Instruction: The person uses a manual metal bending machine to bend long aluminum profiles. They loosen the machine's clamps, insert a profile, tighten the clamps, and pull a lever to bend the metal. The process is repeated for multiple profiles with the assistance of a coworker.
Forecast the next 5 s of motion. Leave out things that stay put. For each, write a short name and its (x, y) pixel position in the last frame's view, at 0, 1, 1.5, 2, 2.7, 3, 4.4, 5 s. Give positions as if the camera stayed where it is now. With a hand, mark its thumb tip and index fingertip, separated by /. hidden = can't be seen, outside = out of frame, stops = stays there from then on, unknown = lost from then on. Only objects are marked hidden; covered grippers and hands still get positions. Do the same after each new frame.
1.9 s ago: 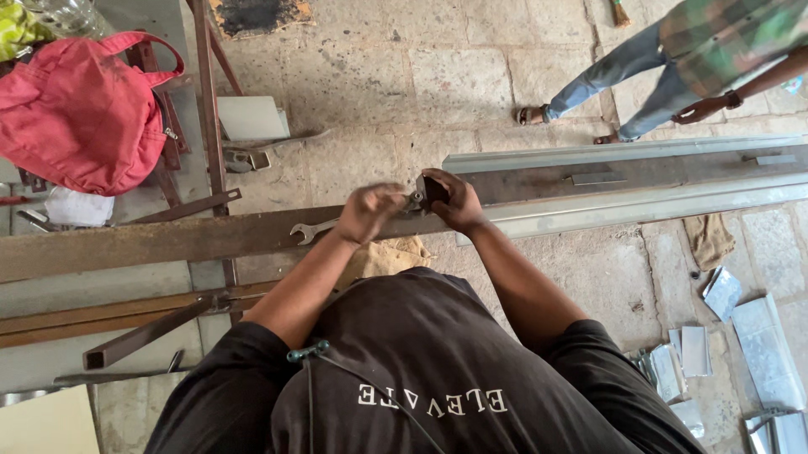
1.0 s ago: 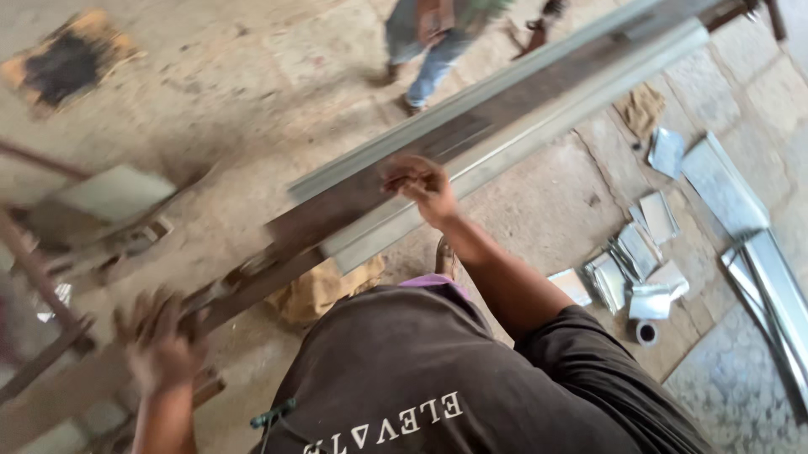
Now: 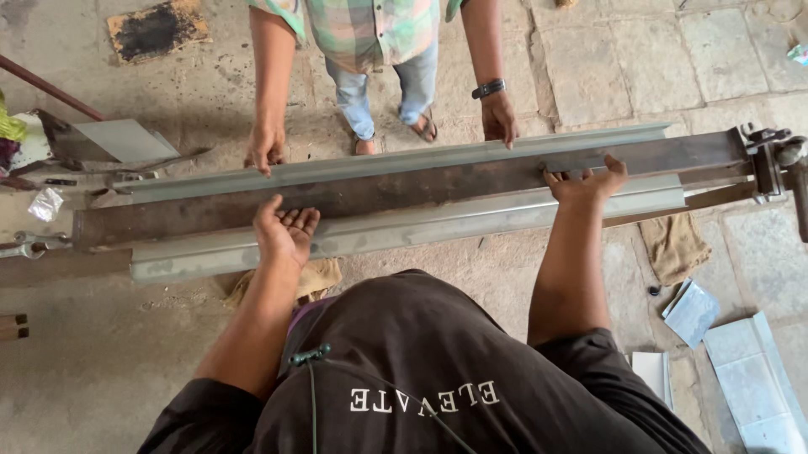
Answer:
dark steel clamping beam: (410, 189) (408, 177) (412, 181) (410, 182) (413, 185) (409, 192) (387, 217) (235, 152)
left hand: (276, 198)/(286, 207) (244, 197)/(268, 203) (245, 202)/(267, 209) (243, 203)/(268, 210) (243, 210)/(269, 216) (252, 216)/(279, 218) (281, 270)/(253, 243) (165, 328)/(138, 307)
right hand: (610, 155)/(585, 157) (609, 136)/(590, 134) (607, 134)/(589, 134) (606, 135)/(590, 136) (608, 132)/(589, 132) (592, 150)/(576, 150) (521, 200)/(543, 193) (358, 251)/(367, 238)

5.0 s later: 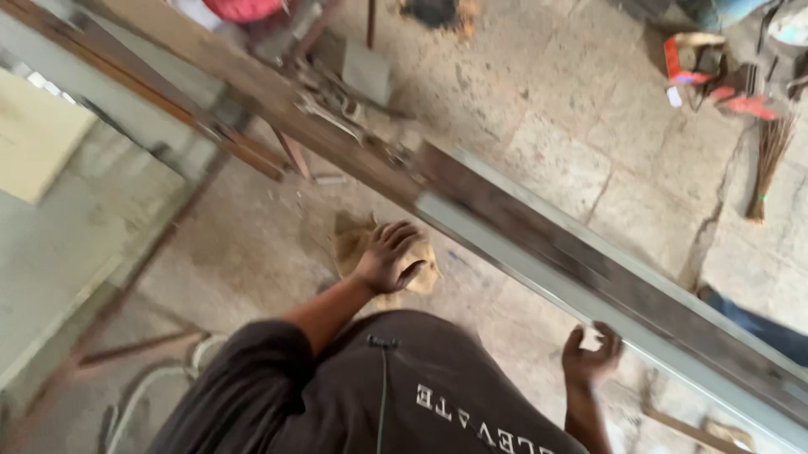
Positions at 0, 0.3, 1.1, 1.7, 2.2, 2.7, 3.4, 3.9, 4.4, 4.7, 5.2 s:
rusty bending bar with lever handles: (133, 86) (133, 86) (90, 23) (195, 55) (239, 98) (266, 101) (372, 164) (432, 197) (511, 239) (568, 247) (586, 240)
left hand: (420, 263)/(422, 235) (320, 201)/(310, 178) (119, 99)/(115, 97) outside (160, 24)/(164, 41) (193, 23)/(196, 33) (363, 119)/(365, 120) (289, 114)/(279, 102) (327, 134)/(339, 108) (413, 232)/(447, 191) (341, 137)/(342, 140)
right hand: (581, 320)/(603, 320) (455, 240)/(461, 230) (168, 73)/(174, 26) (246, 28)/(248, 29) (297, 60)/(314, 74) (367, 99)/(373, 113) (650, 272)/(623, 273) unknown

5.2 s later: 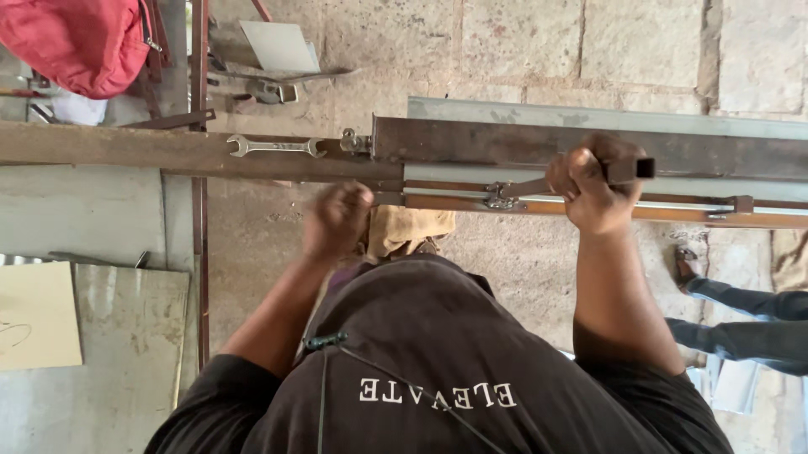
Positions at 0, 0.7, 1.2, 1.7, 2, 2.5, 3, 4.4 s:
rusty bending bar with lever handles: (694, 209) (637, 185) (643, 169) (650, 192) (646, 209) (697, 229) (687, 223) (674, 188)
metal clamp bolt with nut: (356, 143) (356, 143) (356, 143) (356, 143) (368, 141) (377, 153) (374, 150) (393, 145)
left hand: (367, 194)/(368, 194) (366, 104)/(360, 93) (369, 105)/(370, 91) (381, 119)/(384, 103) (369, 131)/(375, 117) (372, 131)/(374, 114) (371, 131)/(372, 115) (387, 130)/(391, 100)
right hand: (581, 156)/(582, 180) (632, 150)/(628, 174) (636, 147)/(634, 167) (637, 160)/(638, 183) (615, 170)/(624, 184) (608, 171)/(604, 192) (607, 167)/(604, 190) (622, 150)/(624, 173)

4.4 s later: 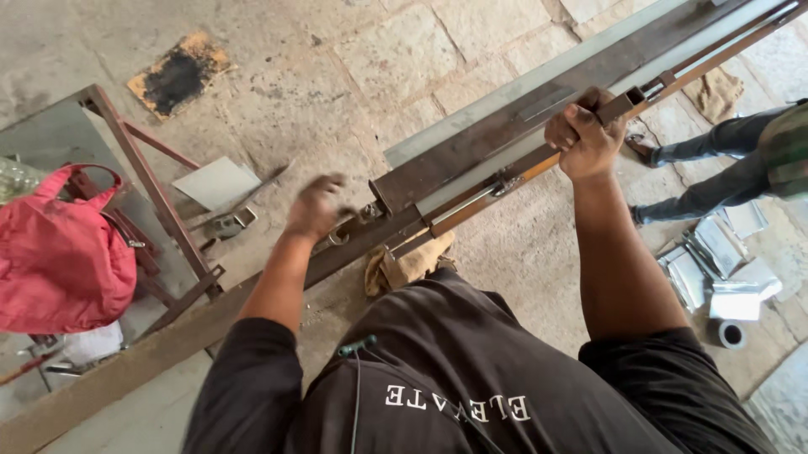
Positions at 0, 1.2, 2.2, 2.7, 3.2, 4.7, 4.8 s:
steel open-end wrench: (323, 242) (323, 242) (323, 242) (323, 242) (323, 242) (312, 264) (316, 261)
rusty bending bar with lever handles: (631, 106) (620, 100) (600, 94) (586, 104) (599, 102) (599, 118) (599, 118)
left hand: (356, 204)/(341, 179) (366, 212)/(367, 195) (370, 213)/(373, 197) (364, 225)/(353, 212) (371, 225)/(360, 227) (310, 250)/(310, 249) (323, 247)/(318, 243)
right hand: (574, 104)/(585, 118) (561, 100)/(575, 111) (509, 149)/(524, 131) (485, 164)/(501, 143) (471, 159)/(478, 145) (476, 155)/(479, 145) (476, 154)/(480, 145)

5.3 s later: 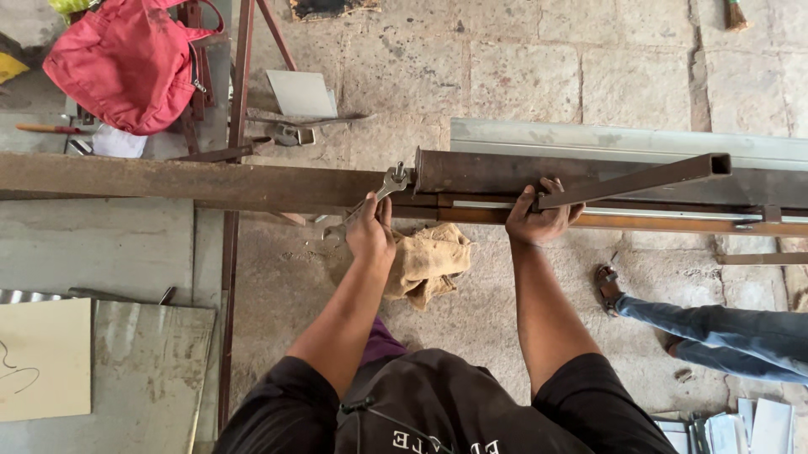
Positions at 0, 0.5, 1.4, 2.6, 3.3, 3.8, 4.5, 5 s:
steel open-end wrench: (366, 204) (403, 142) (355, 188) (412, 143) (359, 188) (403, 140) (362, 189) (362, 192)
left hand: (368, 193)/(369, 196) (410, 90)/(413, 105) (293, 199)/(309, 188) (427, 92)/(429, 97) (301, 196)/(315, 188) (407, 78)/(412, 89) (302, 199)/(313, 190) (298, 202)/(316, 198)

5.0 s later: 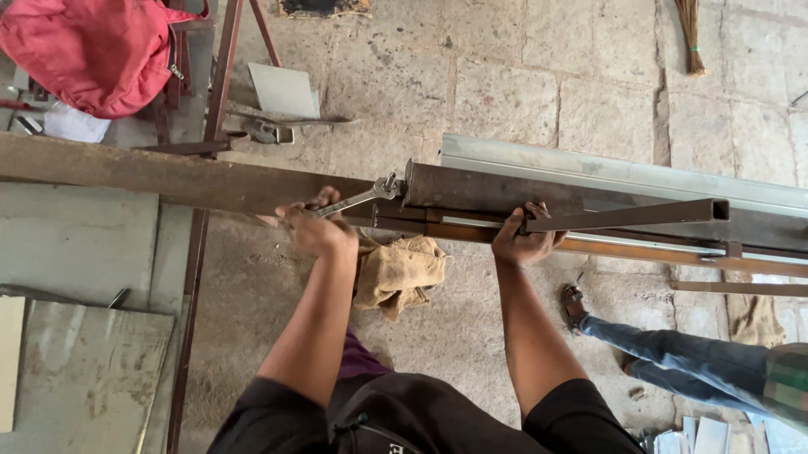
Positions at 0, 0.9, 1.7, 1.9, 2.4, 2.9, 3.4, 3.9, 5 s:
steel open-end wrench: (348, 202) (341, 174) (308, 207) (328, 226) stops
rusty bending bar with lever handles: (656, 250) (663, 252) (693, 252) (764, 285) (696, 349) (587, 270) (630, 278) (621, 288) (451, 242)
metal clamp bolt with nut: (390, 187) (412, 209) stops
left hand: (281, 210)/(301, 206) (267, 135)/(290, 140) (371, 218)/(372, 191) (389, 216)/(388, 185) (628, 381)/(644, 351) (540, 390)/(532, 380) (510, 374)/(504, 366) (505, 403)/(500, 396) (452, 272)/(447, 281)
right hand: (522, 210)/(528, 205) (523, 211)/(531, 208) (531, 231)/(553, 218) (639, 292)/(665, 248) (595, 338)/(615, 330) (531, 405)/(565, 389) (487, 366)/(500, 357) (479, 388)/(489, 386) (597, 387)/(639, 387)

